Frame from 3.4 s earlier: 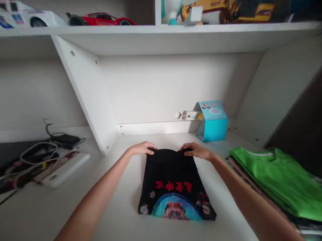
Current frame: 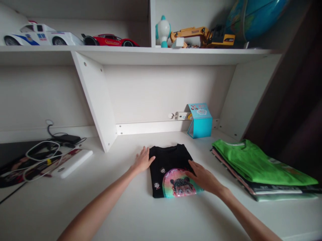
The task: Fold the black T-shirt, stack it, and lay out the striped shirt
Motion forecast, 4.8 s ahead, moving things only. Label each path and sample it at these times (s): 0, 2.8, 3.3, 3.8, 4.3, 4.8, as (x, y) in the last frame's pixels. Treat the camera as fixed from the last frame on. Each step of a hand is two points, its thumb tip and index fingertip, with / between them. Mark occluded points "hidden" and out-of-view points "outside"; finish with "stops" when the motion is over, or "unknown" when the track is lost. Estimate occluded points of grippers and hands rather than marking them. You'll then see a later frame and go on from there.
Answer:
black printed T-shirt: (174, 171) (242, 156) (242, 156) (213, 135) (33, 194) (7, 191)
stack of assorted shirts: (258, 169) (258, 169) (258, 169) (219, 145) (68, 184) (43, 179)
green and gray striped shirt: (279, 197) (279, 197) (279, 197) (219, 161) (108, 167) (81, 166)
left hand: (155, 158)/(151, 151) (124, 211)/(128, 198) (124, 220)/(129, 205) (123, 229)/(129, 205) (85, 222)/(59, 212) (65, 211)/(50, 199)

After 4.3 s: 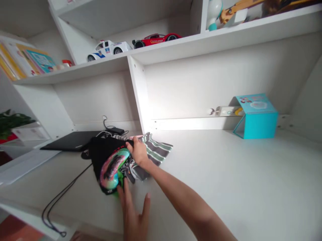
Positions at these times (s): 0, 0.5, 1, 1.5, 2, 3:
black printed T-shirt: (108, 163) (97, 157) (98, 162) stops
stack of assorted shirts: (126, 161) (113, 154) (110, 159) stops
green and gray striped shirt: (153, 153) (135, 148) (132, 155) (132, 156) (208, 169) (228, 137)
left hand: (145, 193)/(125, 180) (128, 180)/(117, 169) (130, 188)/(128, 183) (132, 189)/(131, 187) (159, 193)/(162, 189) (188, 123)/(189, 122)
right hand: (126, 141)/(130, 141) (100, 142)/(107, 138) (143, 151)/(144, 151) (141, 152)/(143, 152) (256, 163)/(258, 166) (313, 125)/(313, 128)

